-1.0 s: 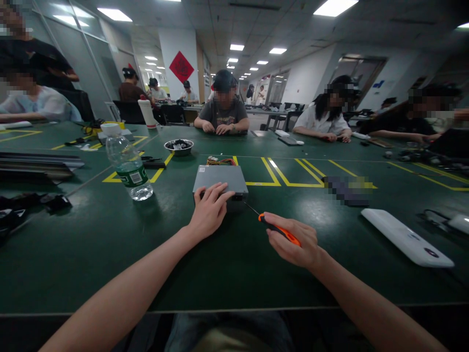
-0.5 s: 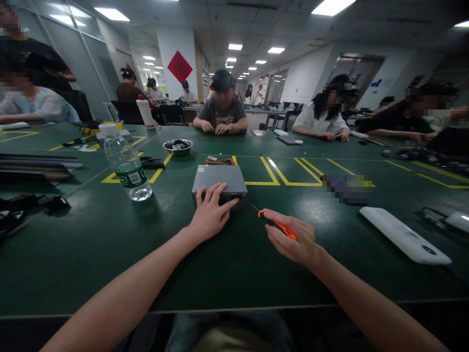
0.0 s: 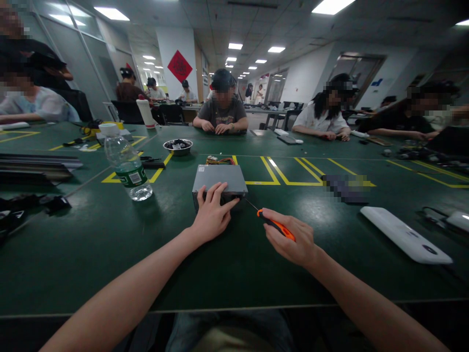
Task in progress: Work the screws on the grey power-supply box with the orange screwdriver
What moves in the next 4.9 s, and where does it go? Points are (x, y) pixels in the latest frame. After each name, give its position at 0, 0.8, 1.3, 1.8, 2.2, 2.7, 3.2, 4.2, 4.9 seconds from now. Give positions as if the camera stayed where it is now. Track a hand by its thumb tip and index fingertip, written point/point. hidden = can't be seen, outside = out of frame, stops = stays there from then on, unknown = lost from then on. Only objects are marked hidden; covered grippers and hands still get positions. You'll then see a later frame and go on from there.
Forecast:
orange and black screwdriver: (272, 223) (266, 226) (258, 231) (264, 226) (259, 232) stops
right hand: (269, 226)/(262, 226) (268, 238)/(261, 228) (250, 240)/(257, 231) (266, 237)/(264, 228) (262, 242)/(259, 229) (256, 243)/(252, 228) (261, 243)/(257, 225) (251, 242)/(256, 228) (251, 244)/(254, 229)

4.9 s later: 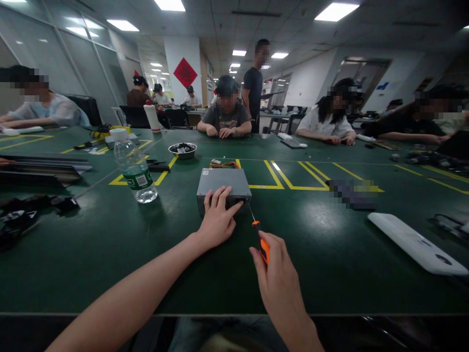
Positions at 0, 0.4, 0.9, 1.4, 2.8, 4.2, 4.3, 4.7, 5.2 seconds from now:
orange and black screwdriver: (260, 236) (260, 235) (262, 236) (263, 237) (251, 235) (247, 234) (245, 235) (250, 226) (245, 227)
left hand: (231, 217)/(242, 203) (231, 217)/(243, 204) (236, 220)/(247, 204) (235, 219)/(247, 203) (233, 222)/(242, 212) stops
right hand: (256, 249)/(258, 233) (258, 246)/(256, 232) (259, 242)/(262, 235) (261, 237)/(262, 239) (252, 236)/(250, 239) (248, 247)/(242, 230) (250, 252)/(240, 233) (247, 243)/(244, 237) (243, 248)/(235, 240)

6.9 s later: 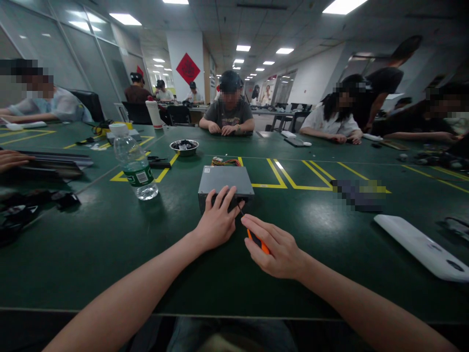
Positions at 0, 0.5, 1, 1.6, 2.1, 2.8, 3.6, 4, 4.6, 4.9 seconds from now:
orange and black screwdriver: (251, 233) (251, 233) (252, 233) (257, 229) (254, 232) (252, 230) (253, 229) (248, 229) (272, 227) (276, 221)
left hand: (235, 220)/(244, 203) (235, 221)/(244, 203) (232, 221)/(243, 203) (227, 217)/(236, 212) (230, 200)/(235, 192) (232, 200)/(235, 192) (231, 199)/(234, 192) (230, 196)/(233, 190) (228, 196)/(232, 188) (230, 204)/(239, 195)
right hand: (250, 246)/(243, 242) (248, 244)/(241, 239) (249, 245)/(241, 240) (254, 241)/(249, 239) (253, 242)/(248, 242) (250, 245)/(247, 242) (250, 241)/(249, 241) (246, 242)/(243, 241) (268, 238)/(267, 239) (272, 229)/(273, 232)

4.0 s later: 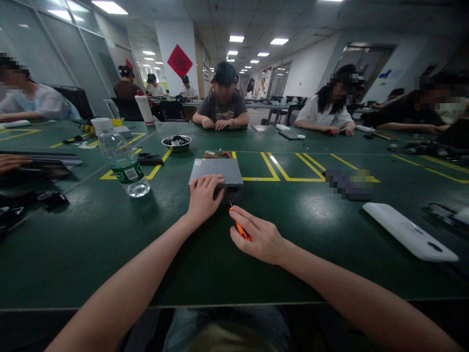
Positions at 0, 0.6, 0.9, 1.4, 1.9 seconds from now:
orange and black screwdriver: (237, 221) (261, 218) (265, 212) (260, 210) (259, 210)
left hand: (221, 190)/(224, 183) (220, 190)/(223, 182) (221, 197)/(230, 188) (227, 206)/(235, 191) (227, 207)/(234, 192)
right hand: (236, 234)/(233, 232) (257, 228)/(255, 229) (261, 219)/(261, 222) (258, 218)/(256, 220) (257, 218)/(253, 219)

